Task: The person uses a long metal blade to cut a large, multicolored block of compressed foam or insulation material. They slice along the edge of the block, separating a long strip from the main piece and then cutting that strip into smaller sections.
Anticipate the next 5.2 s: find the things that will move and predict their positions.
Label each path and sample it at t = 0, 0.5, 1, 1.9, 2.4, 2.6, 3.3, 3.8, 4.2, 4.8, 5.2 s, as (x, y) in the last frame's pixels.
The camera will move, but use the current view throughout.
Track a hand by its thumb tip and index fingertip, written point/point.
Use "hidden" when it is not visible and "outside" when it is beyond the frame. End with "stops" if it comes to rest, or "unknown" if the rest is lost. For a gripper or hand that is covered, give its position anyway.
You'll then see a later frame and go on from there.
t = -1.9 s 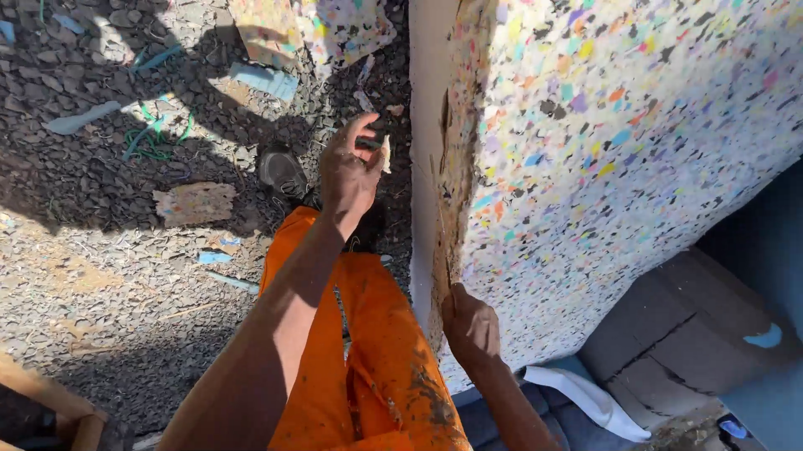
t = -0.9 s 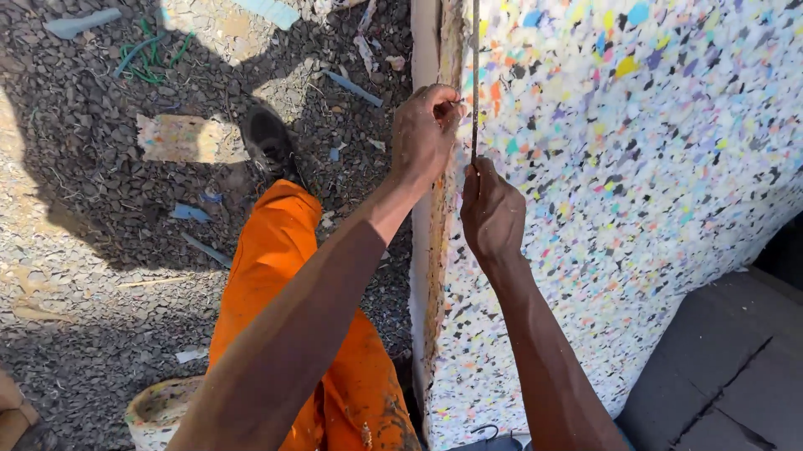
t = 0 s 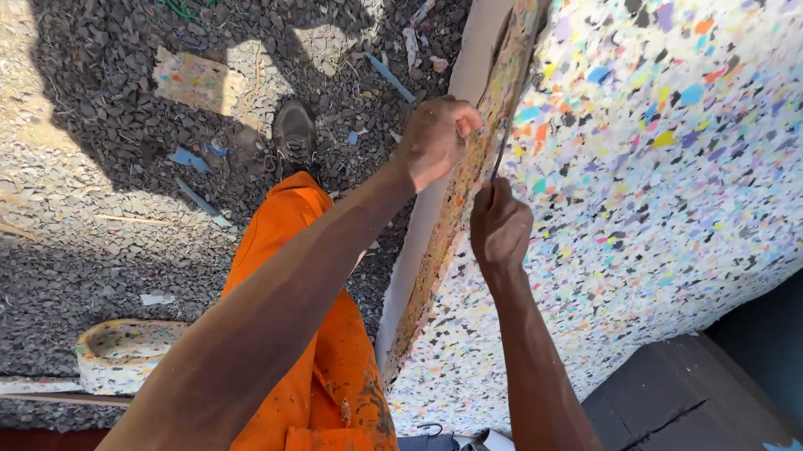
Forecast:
long metal blade: (513, 106) (516, 108) (503, 132) (451, 206) (508, 223) (503, 212) (502, 145) (498, 146) (450, 237) (510, 69) (503, 126)
small white foam scrap: hidden (503, 140) (492, 130) (396, 128) (358, 124) stops
left hand: (456, 127)/(478, 133) (498, 143)/(507, 134) (466, 102)/(472, 130) (427, 131)/(431, 107) (495, 175)/(485, 166) (496, 176)/(481, 159) (491, 174)/(496, 175) (476, 169)/(481, 170) (432, 137)/(428, 109) (497, 126)/(497, 126) (491, 127)/(488, 130)
right hand: (487, 185)/(487, 207) (505, 151)/(510, 173) (478, 209)/(474, 232) (427, 278)/(433, 271) (471, 294)/(477, 284) (477, 284)/(477, 276) (483, 214)/(484, 218) (465, 231)/(471, 232) (438, 304)/(440, 302) (512, 145)/(509, 158) (483, 222)/(480, 222)

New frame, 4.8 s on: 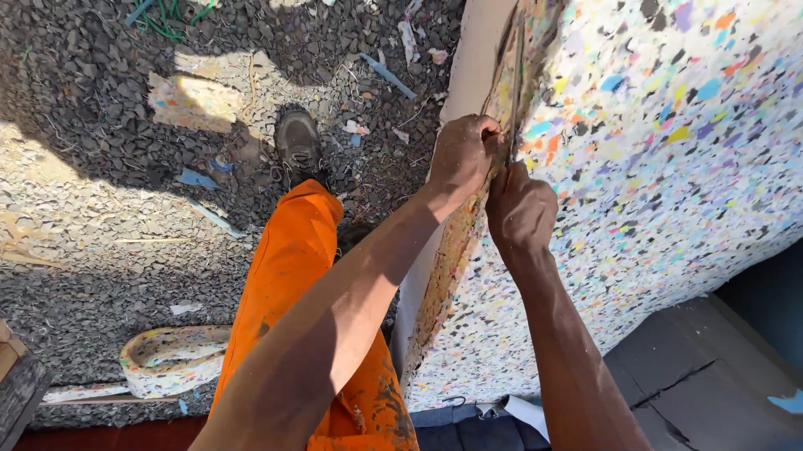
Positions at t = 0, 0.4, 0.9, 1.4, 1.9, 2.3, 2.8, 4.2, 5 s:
long metal blade: (517, 94) (510, 131) (514, 120) (508, 145) (505, 124) (509, 126) (496, 190) (494, 171) (492, 153)
left hand: (505, 140)/(505, 140) (498, 141)/(496, 143) (484, 151)/(482, 150) (462, 157)/(460, 142) (480, 145)/(477, 143) (472, 145)/(472, 147) (434, 149)/(438, 155) (461, 166)/(461, 169) (479, 135)/(485, 137)
right hand: (523, 174)/(520, 182) (495, 230)/(492, 230) (489, 203)/(492, 214) (492, 218)/(490, 225) (493, 201)/(493, 209) (497, 196)/(495, 209) (472, 265)/(486, 263) (474, 239)/(479, 248) (509, 213)/(510, 241)

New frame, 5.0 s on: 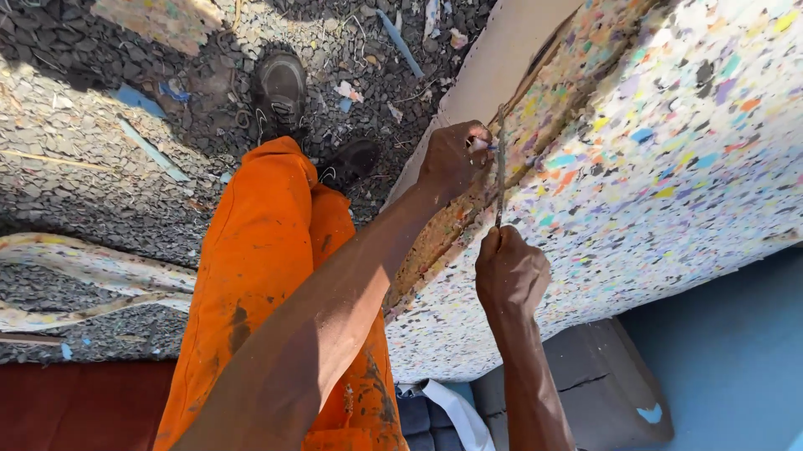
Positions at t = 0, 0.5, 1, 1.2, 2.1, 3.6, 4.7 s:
long metal blade: (501, 169) (512, 192) (511, 168) (500, 159) (491, 147) (496, 216) (471, 177)
flat speckled foam offcut: hidden hidden hidden hidden (494, 163) (464, 184) (447, 198)
left hand: (490, 145)/(496, 149) (485, 147)/(481, 153) (496, 148)/(495, 150) (495, 143)/(493, 148) (484, 149)/(487, 152) (423, 171)/(437, 168) (409, 194)/(415, 192)
right hand: (502, 233)/(497, 261) (516, 254)/(522, 280) (537, 220)/(544, 249) (525, 197)/(537, 224) (529, 176)/(547, 200) (521, 262)/(540, 303) (490, 219)/(505, 238)

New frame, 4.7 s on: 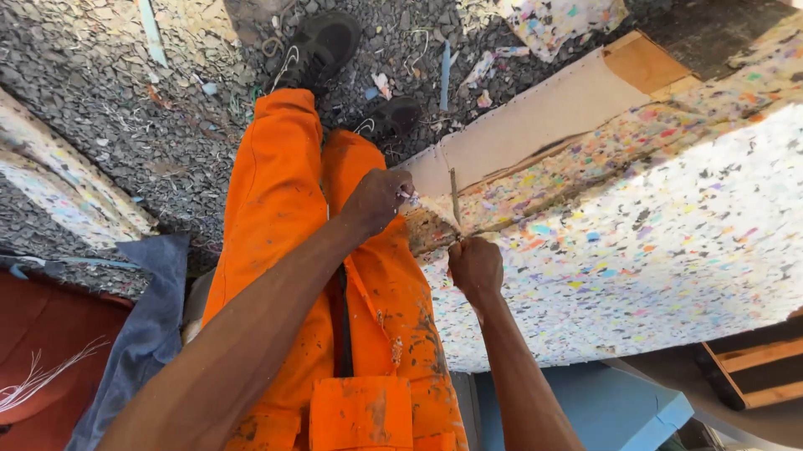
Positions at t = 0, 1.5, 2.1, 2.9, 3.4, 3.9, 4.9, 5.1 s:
long metal blade: (455, 209) (523, 170) (497, 157) (483, 215) (465, 214) (574, 184) (541, 258) (535, 299)
flat speckled foam offcut: (429, 215) (329, 12) stops
left hand: (402, 197)/(409, 198) (351, 128)/(383, 89) (476, 175)/(484, 178) (467, 168)/(465, 173) (463, 128)/(460, 127) (424, 172)/(419, 160) (404, 245)/(412, 213) (402, 222)/(396, 195)
right hand: (455, 249)/(458, 269) (498, 232)/(492, 241) (520, 194)/(514, 186) (479, 277)/(477, 258) (458, 288)/(458, 268) (530, 269)/(521, 268) (535, 262)/(523, 251) (520, 319)/(507, 307)

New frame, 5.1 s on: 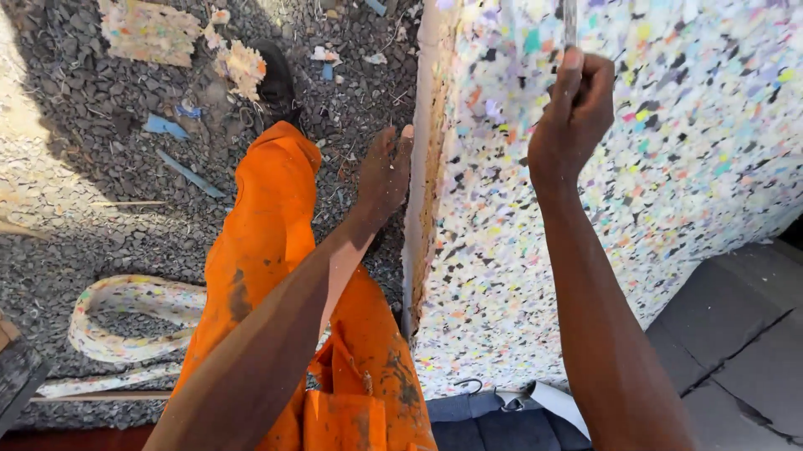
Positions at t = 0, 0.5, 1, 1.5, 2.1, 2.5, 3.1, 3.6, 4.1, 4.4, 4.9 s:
long metal blade: (570, 23) outside outside outside outside (502, 27) outside outside outside (467, 35) (480, 18)
left hand: (407, 138)/(396, 128) (415, 8)/(431, 26) outside (475, 19)/(442, 21) (446, 93)/(426, 90) (436, 86)/(436, 83) (465, 76)/(465, 74) (459, 71)/(457, 71) (447, 63)/(448, 65) (447, 75)/(448, 77) (446, 76)/(446, 79)
right hand: (575, 65)/(561, 79) outside outside outside outside (497, 163)/(481, 168) (458, 92)/(467, 126) (456, 78)/(461, 111) (462, 97)/(464, 131) (453, 151)/(454, 178) (468, 126)/(468, 154)

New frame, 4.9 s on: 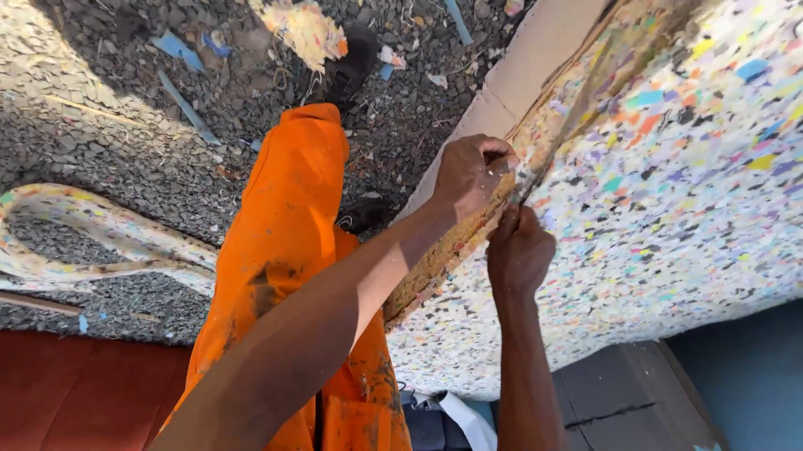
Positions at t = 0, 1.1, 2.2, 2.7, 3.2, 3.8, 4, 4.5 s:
long metal blade: (567, 121) (543, 141) (539, 134) (520, 168) (504, 192) (500, 182) (493, 196) (516, 147)
left hand: (517, 158)/(515, 160) (506, 162)/(492, 151) (512, 163)/(512, 167) (502, 160)/(502, 164) (477, 184)/(491, 184) (485, 181)/(489, 179) (481, 180)/(484, 177) (481, 186)/(484, 178)
right hand: (515, 207)/(504, 231) (513, 231)/(505, 251) (480, 229)/(491, 233) (464, 268)/(477, 256) (452, 295)/(470, 270) (442, 285)/(466, 258) (437, 288)/(457, 276) (475, 220)/(471, 242)

